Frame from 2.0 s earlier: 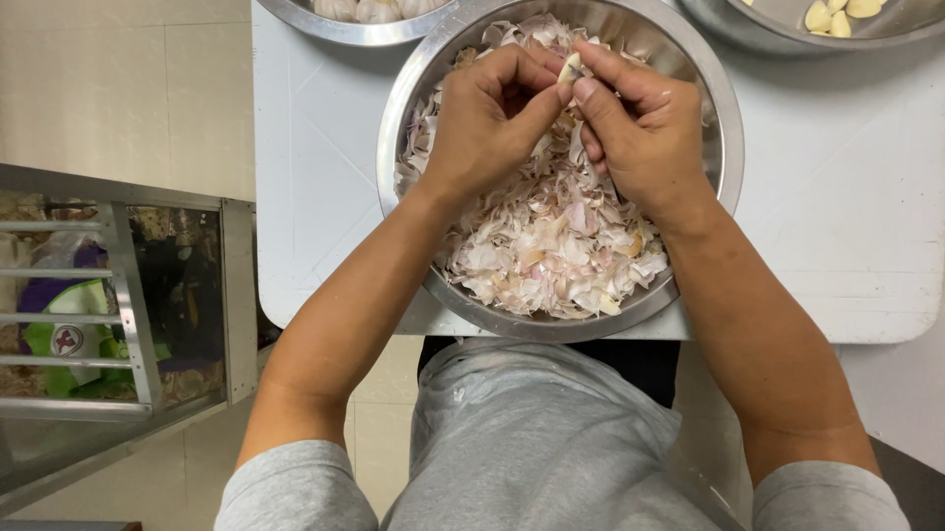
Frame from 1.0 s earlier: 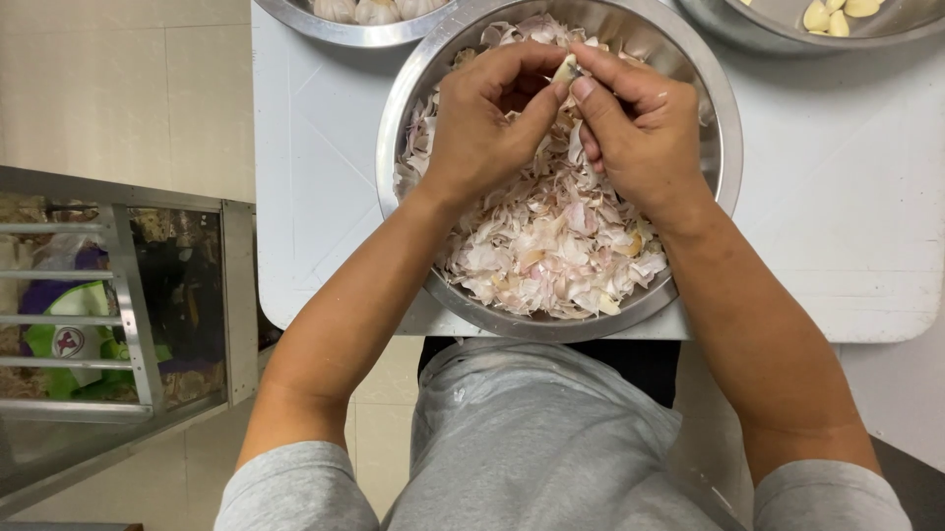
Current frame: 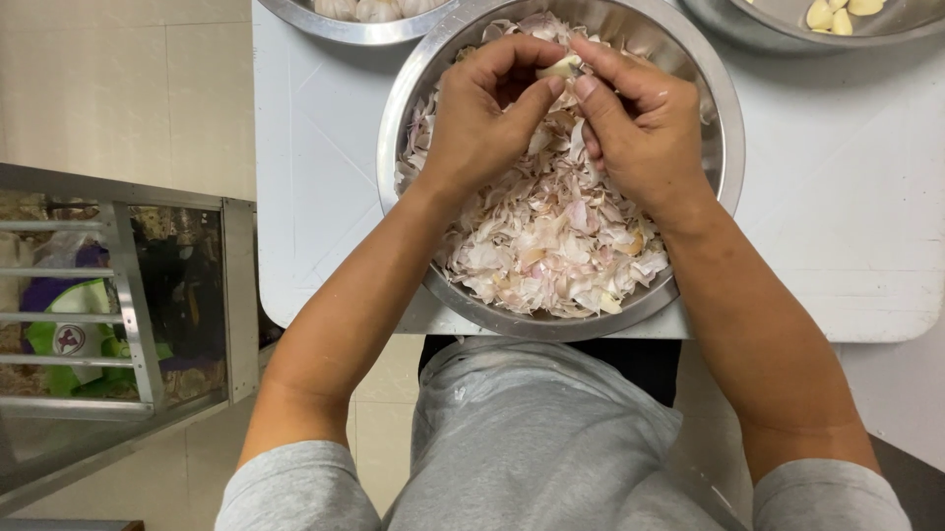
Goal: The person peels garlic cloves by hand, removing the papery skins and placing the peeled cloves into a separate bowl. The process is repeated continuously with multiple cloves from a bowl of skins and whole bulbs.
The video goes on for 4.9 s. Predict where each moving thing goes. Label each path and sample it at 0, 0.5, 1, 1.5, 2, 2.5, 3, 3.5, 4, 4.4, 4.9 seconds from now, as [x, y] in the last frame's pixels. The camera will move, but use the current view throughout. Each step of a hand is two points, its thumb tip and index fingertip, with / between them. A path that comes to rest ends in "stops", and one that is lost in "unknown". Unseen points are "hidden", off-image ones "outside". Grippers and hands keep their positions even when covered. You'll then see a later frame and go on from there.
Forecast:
garlic clove: [561, 66] [554, 59] [547, 63] [553, 65] [551, 80] [556, 75] [545, 64] [553, 67] [560, 74] [566, 74] [543, 57]
left hand: [564, 79]/[571, 62] [555, 66]/[548, 37] [551, 77]/[537, 29] [556, 76]/[537, 18] [555, 90]/[535, 17] [549, 86]/[530, 4] [547, 73]/[523, 13] [563, 83]/[557, 61] [566, 85]/[563, 66] [573, 93]/[574, 70] [538, 66]/[544, 23]
right hand: [577, 83]/[573, 39] [581, 79]/[567, 53] [594, 72]/[584, 37] [576, 85]/[568, 55] [613, 59]/[602, 31] [569, 100]/[572, 34] [594, 76]/[598, 35] [580, 84]/[577, 38] [575, 93]/[565, 54] [589, 77]/[575, 51] [583, 83]/[575, 59]

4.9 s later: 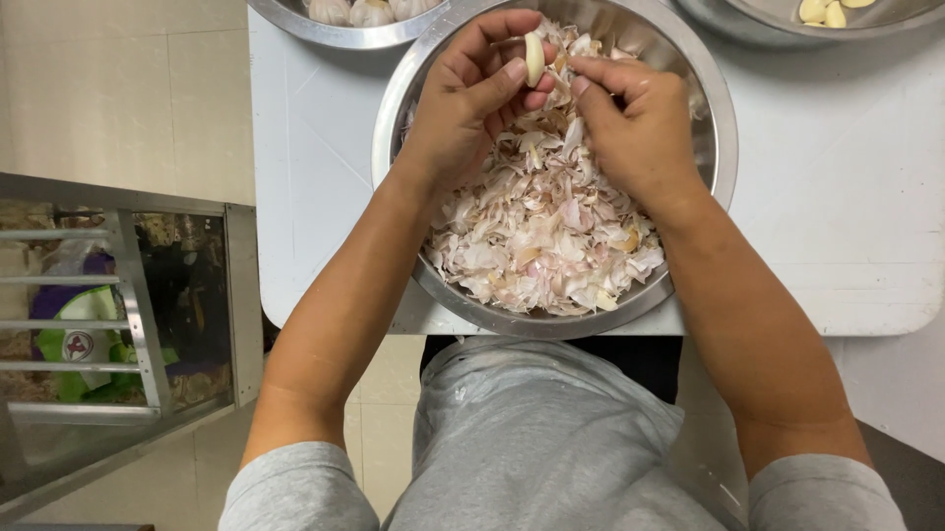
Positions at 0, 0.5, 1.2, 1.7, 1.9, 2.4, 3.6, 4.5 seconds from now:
left hand: [528, 67]/[534, 24] [573, 11]/[536, 3] [464, 102]/[495, 99] [467, 98]/[482, 113] [467, 99]/[477, 115] [475, 107]/[494, 107] [566, 84]/[568, 71] [565, 93]/[572, 82]
right hand: [574, 83]/[566, 59] [571, 98]/[556, 81] [583, 83]/[577, 61] [582, 89]/[574, 63] [583, 88]/[575, 62] [582, 91]/[574, 66] [573, 101]/[562, 62] [586, 91]/[575, 66]

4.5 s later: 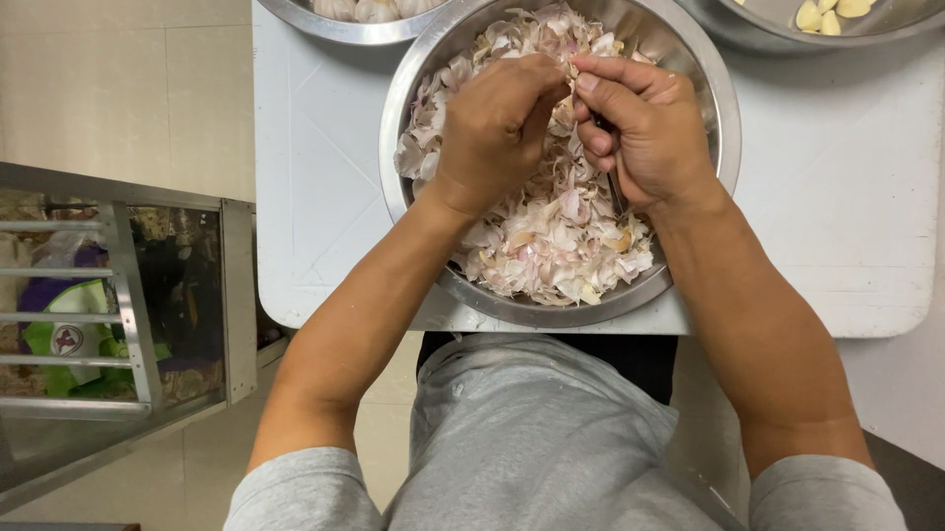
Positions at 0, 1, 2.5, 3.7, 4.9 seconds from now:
left hand: [560, 87]/[567, 76] [554, 80]/[563, 68] [566, 91]/[567, 51] [546, 76]/[557, 56] [545, 77]/[542, 69]
right hand: [581, 86]/[571, 62] [568, 84]/[563, 39] [583, 75]/[569, 48] [598, 64]/[594, 35] [561, 91]/[554, 54]

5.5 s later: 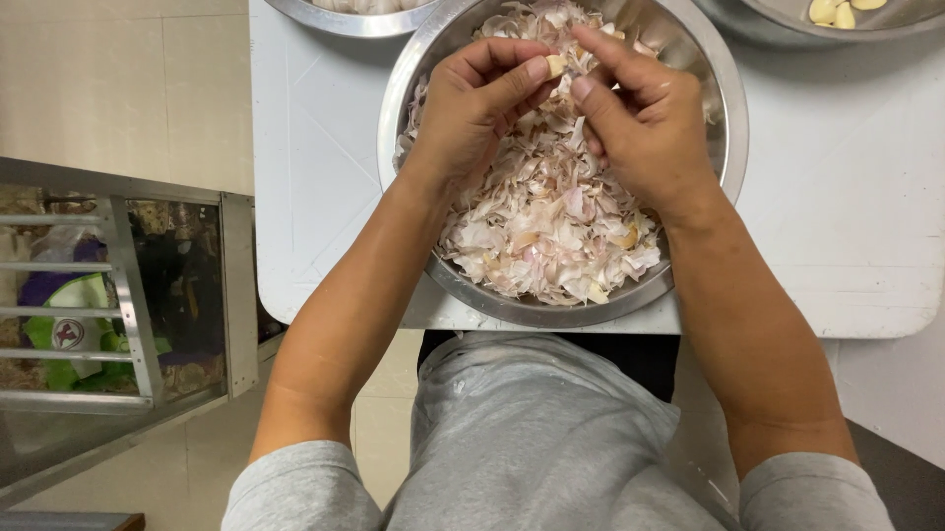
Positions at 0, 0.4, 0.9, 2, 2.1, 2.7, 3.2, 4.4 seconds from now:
garlic clove: [554, 65] [555, 65] [564, 93] [546, 74] [544, 71] [555, 76] [555, 73] [546, 69]
left hand: [544, 71]/[544, 53] [554, 78]/[551, 53] [560, 85]/[558, 69] [541, 81]/[540, 57] [537, 77]/[535, 56] [549, 90]/[550, 60] [560, 92]/[544, 64] [564, 91]/[552, 51]
right hand: [573, 87]/[573, 27] [570, 83]/[561, 47] [578, 76]/[563, 48] [567, 92]/[559, 50] [561, 100]/[554, 51] [577, 82]/[559, 58] [573, 87]/[559, 64] [590, 66]/[578, 36]

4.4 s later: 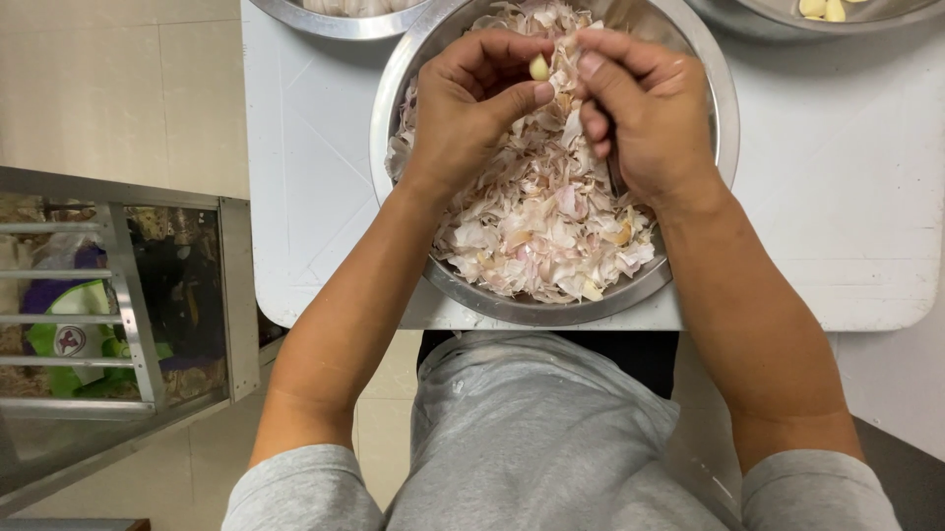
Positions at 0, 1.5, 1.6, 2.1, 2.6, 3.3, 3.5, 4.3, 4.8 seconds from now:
garlic clove: hidden hidden hidden hidden [544, 69] [557, 68] [556, 69] [568, 69] [553, 73]
small dark-handled knife: hidden hidden hidden hidden [608, 107] [601, 152] [603, 153] [610, 150] [625, 147]
left hand: [557, 89]/[544, 49] [483, 81]/[499, 77] [478, 83]/[500, 75] [485, 71]/[515, 50] [549, 75]/[544, 48] [553, 78]/[554, 70] [555, 73]/[537, 71] [562, 84]/[566, 66] [549, 92]/[549, 51]
right hand: [583, 64]/[570, 34] [584, 72]/[572, 46] [581, 73]/[571, 48] [579, 75]/[571, 50] [558, 86]/[552, 50] [570, 85]/[553, 52] [570, 83]/[554, 50] [577, 76]/[564, 51] [605, 51]/[594, 22]

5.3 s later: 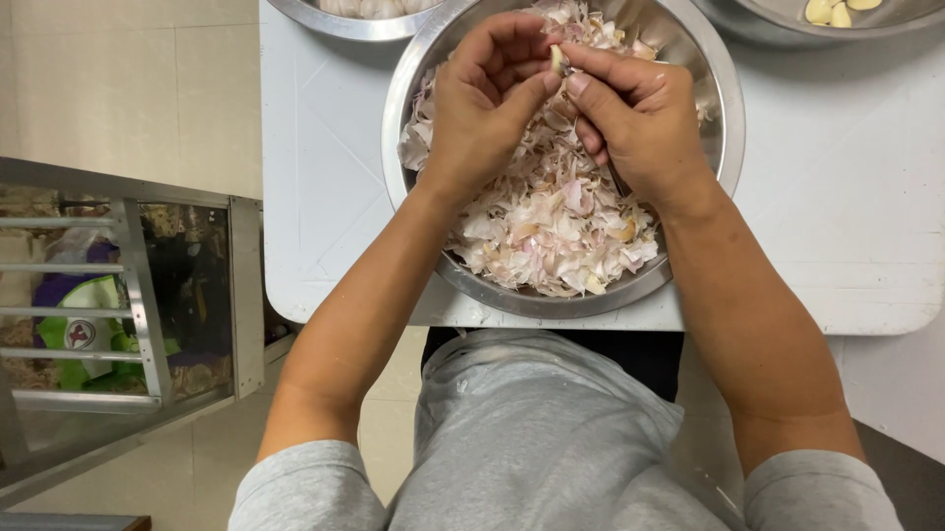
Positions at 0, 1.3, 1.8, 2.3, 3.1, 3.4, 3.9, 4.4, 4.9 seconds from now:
left hand: [559, 77]/[543, 23] [561, 71]/[548, 48] [565, 76]/[540, 44] [555, 73]/[527, 27] [555, 69]/[516, 28] [553, 70]/[520, 20] [555, 78]/[525, 28] [550, 72]/[521, 32] [556, 77]/[509, 10]
right hand: [569, 84]/[558, 45] [574, 76]/[559, 45] [574, 74]/[562, 48] [580, 72]/[565, 40] [576, 74]/[563, 52] [580, 70]/[567, 45] [593, 59]/[585, 33] [582, 71]/[579, 26] [565, 82]/[553, 52]

